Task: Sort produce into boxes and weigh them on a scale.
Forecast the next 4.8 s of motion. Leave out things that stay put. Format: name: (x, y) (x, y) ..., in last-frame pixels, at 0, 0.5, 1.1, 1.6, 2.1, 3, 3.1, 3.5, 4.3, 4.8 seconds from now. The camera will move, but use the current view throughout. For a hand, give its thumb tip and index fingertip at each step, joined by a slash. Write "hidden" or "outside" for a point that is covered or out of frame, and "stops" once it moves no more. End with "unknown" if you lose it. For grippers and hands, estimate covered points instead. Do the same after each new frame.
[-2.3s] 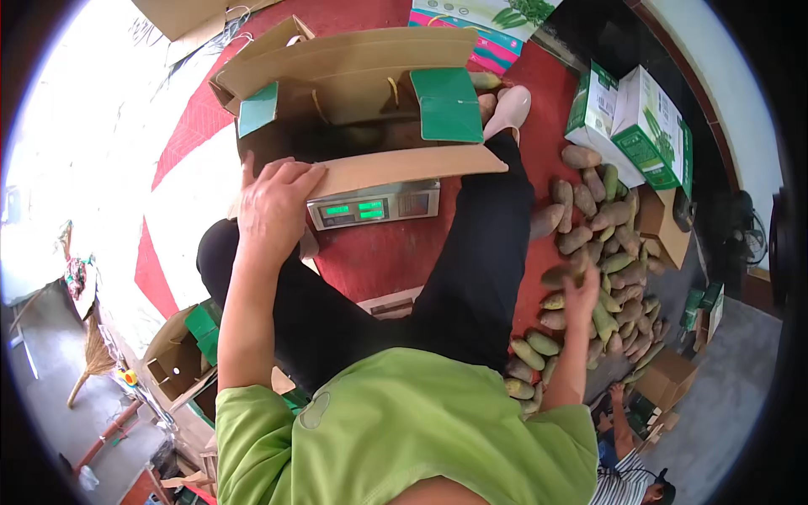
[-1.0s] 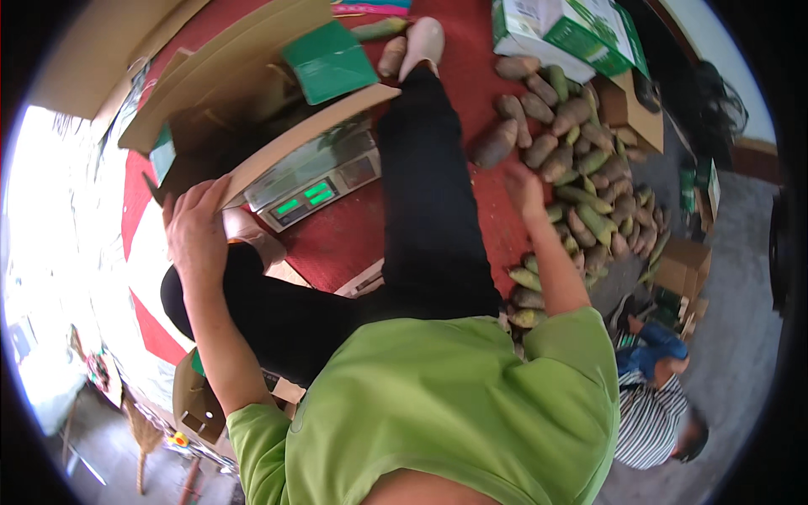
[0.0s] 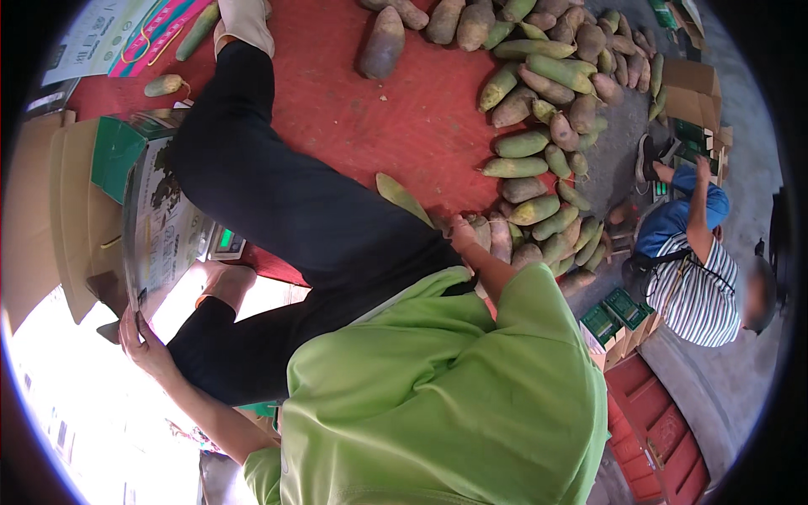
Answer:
open green and white cardboard produce box: (126, 221) (133, 209) (128, 220) (120, 228) (112, 250) (127, 223) (132, 210) (130, 214) (126, 218) (122, 231)
plump green radish: (401, 198) (401, 198) (381, 136) outside (66, 279) hidden hidden hidden hidden hidden
left hand: (136, 315)/(130, 306) (142, 307)/(135, 292) (154, 315)/(143, 291) (155, 306)/(144, 284) (154, 304)/(143, 283) (154, 303)/(142, 278) (153, 319)/(141, 296) (150, 314)/(138, 288) (154, 309)/(142, 288) (160, 308)/(145, 287)
right hand: (446, 234)/(447, 226) (432, 220)/(428, 204) (447, 189)/(454, 164) (349, 4)/outside (93, 272)/(57, 253) (475, 147)/(473, 142) (461, 186)/(461, 182) (450, 213)/(453, 214) (455, 209)/(461, 192) (464, 117)/(477, 78)

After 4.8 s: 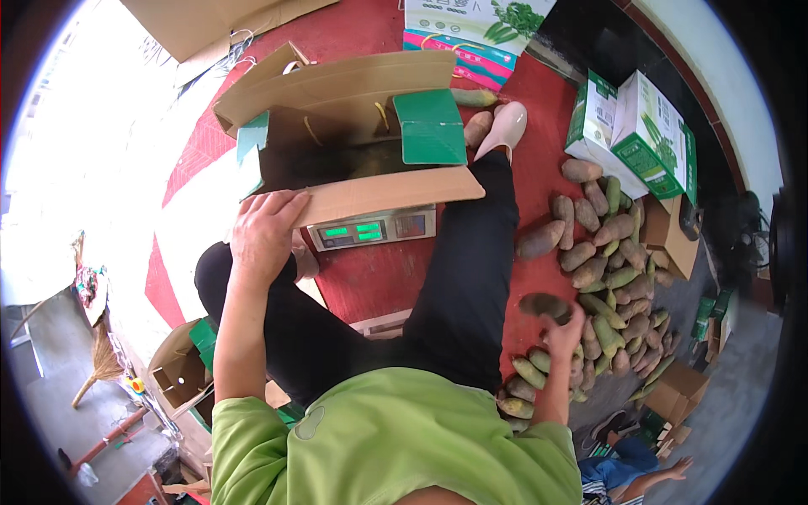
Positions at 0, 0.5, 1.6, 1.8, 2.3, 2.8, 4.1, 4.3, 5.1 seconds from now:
brownish radish: (545, 307) (462, 116) hidden hidden hidden hidden hidden hidden hidden
long green radish: hidden hidden hidden hidden hidden hidden (544, 177) (444, 150) hidden
left hand: (289, 220)/(304, 194) (291, 216)/(308, 191) (270, 197)/(283, 182) (270, 193)/(280, 179) (256, 189)/(262, 176) (254, 197)/(265, 181) (282, 217)/(296, 185) (284, 218)/(297, 191) (281, 205)/(293, 183)
right hand: (545, 319)/(569, 304) (478, 151)/(515, 93) (472, 380)/(477, 375) (438, 384)/(445, 378) (423, 393)/(426, 385) (417, 386)/(415, 378) (565, 248)/(560, 216) (487, 188)/(488, 176) (548, 230)/(547, 221)

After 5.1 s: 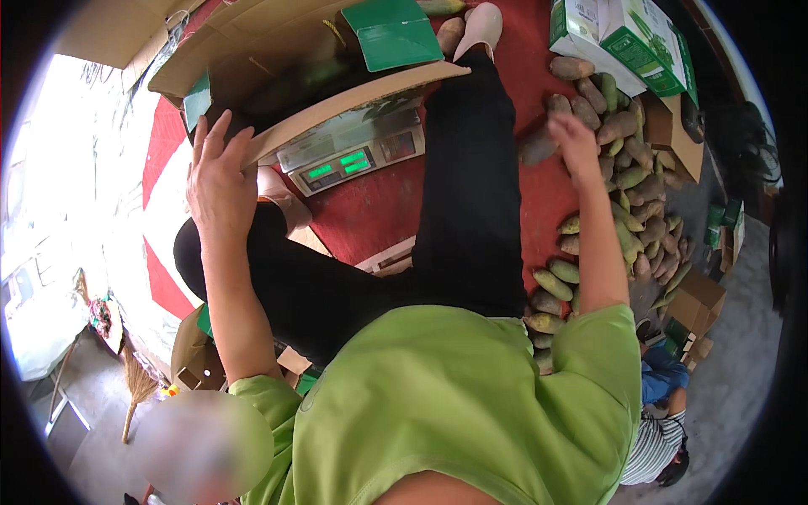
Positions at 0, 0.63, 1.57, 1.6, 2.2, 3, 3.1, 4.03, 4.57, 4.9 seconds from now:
open green and white cardboard produce box: (303, 76) (302, 89) (318, 93) (317, 94) (317, 78) (296, 85) (295, 84) (317, 85) (311, 90) (311, 68)
long curved green radish: hidden hidden hidden hidden hidden (604, 49) outside (335, 89) hidden hidden
left hand: (243, 158)/(249, 130) (239, 147)/(235, 131) (243, 149)/(241, 137) (244, 149)/(242, 137) (248, 155)/(247, 141) (258, 150)/(257, 137) (259, 150)/(258, 137) (264, 143)/(254, 132) (256, 141)/(242, 125) (233, 140)/(232, 127)
right hand: (548, 127)/(545, 118) (503, 291)/(505, 284) (491, 306)/(491, 299) (492, 306)/(492, 299) (504, 287)/(502, 279) (654, 101)/(669, 74) (623, 44)/(636, 9) (554, 171)/(553, 160) (511, 266)/(509, 267) (511, 273)/(512, 269)

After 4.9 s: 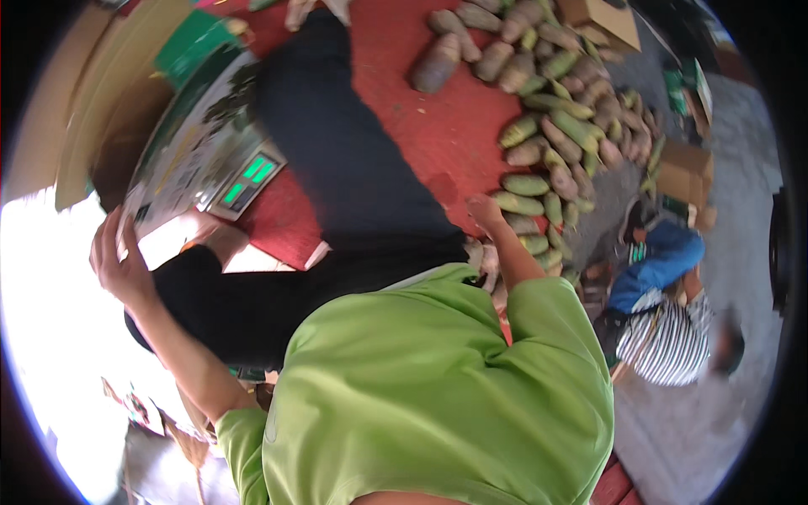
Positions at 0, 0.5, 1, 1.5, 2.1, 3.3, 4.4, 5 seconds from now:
open green and white cardboard produce box: (158, 120) (174, 120) (158, 116) (159, 114) (151, 113) (154, 117) (177, 109) (155, 113)
large brown radish: hidden (463, 264) (463, 264) (463, 264) (463, 264) (474, 224) (474, 201) (474, 201)
left hand: (126, 215)/(120, 206) (118, 220)/(110, 210) (114, 228)/(101, 226) (117, 225)/(103, 225) (112, 222)/(100, 223) (112, 224)/(103, 220) (120, 220)/(112, 212) (120, 213)/(124, 198)
right hand: (470, 208)/(470, 204) (477, 242)/(478, 241) (426, 276)/(426, 269) (398, 246)/(399, 247) (471, 280)/(471, 276) (441, 254)/(443, 250) (505, 247)/(506, 242) (545, 221)/(544, 221)

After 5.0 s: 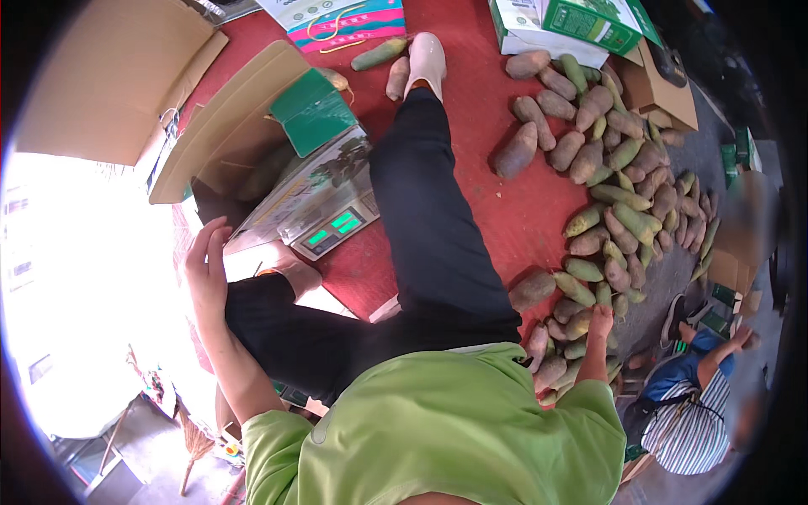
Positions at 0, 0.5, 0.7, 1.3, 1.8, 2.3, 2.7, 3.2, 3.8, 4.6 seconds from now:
open green and white cardboard produce box: (265, 158) (268, 150) (256, 160) (243, 167) (240, 169) (232, 179) (242, 181) (246, 177) (246, 177) (255, 161)
green radish with yellow tip: (581, 323) (584, 240) (570, 207) (571, 173) (335, 39) hidden hidden hidden hidden hidden
left hand: (215, 230)/(221, 219) (227, 230)/(213, 199) (224, 239)/(200, 209) (234, 253)/(197, 213) (236, 247)/(198, 208) (238, 251)/(200, 209) (213, 237)/(191, 212) (174, 231)/(172, 218) (192, 232)/(187, 219) (243, 221)/(245, 218)
right hand: (595, 307)/(594, 307) (605, 240)/(601, 237) (606, 213)/(601, 208) (610, 169)/(605, 164) outside (236, 149)/(240, 144) (256, 108)/(262, 98) (546, 203)/(545, 201) (531, 185)/(528, 174) (291, 47)/(291, 39)

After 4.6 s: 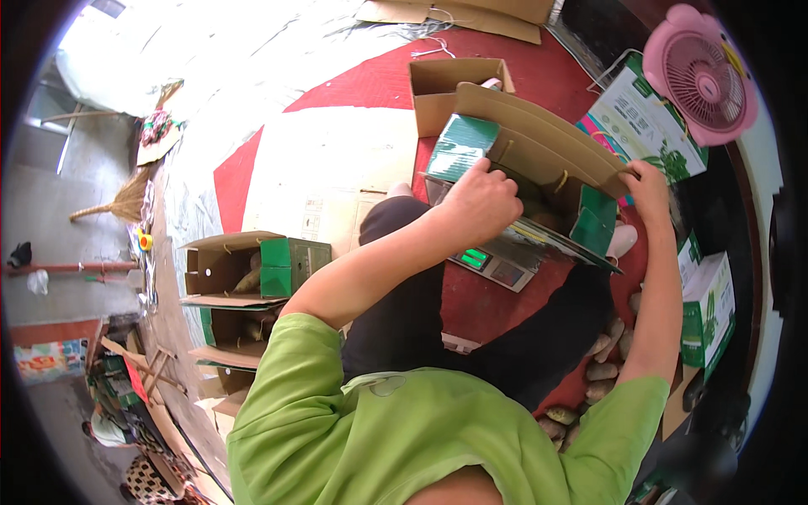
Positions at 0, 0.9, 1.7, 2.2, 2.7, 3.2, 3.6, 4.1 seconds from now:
open green and white cardboard produce box: (530, 183) (337, 143) (280, 205) stops
left hand: (497, 211)/(499, 211) (272, 187)/(272, 188) (235, 208)/(238, 202) (399, 187)/(412, 180) (510, 243)/(519, 238) (477, 231)/(483, 228) stops
right hand: (625, 178)/(628, 171) (389, 88)/(390, 83) (374, 120)/(379, 116) (637, 259)/(635, 257) (627, 346)/(629, 343) (660, 354)/(666, 359) (678, 348)/(682, 358) (679, 339)/(680, 346)

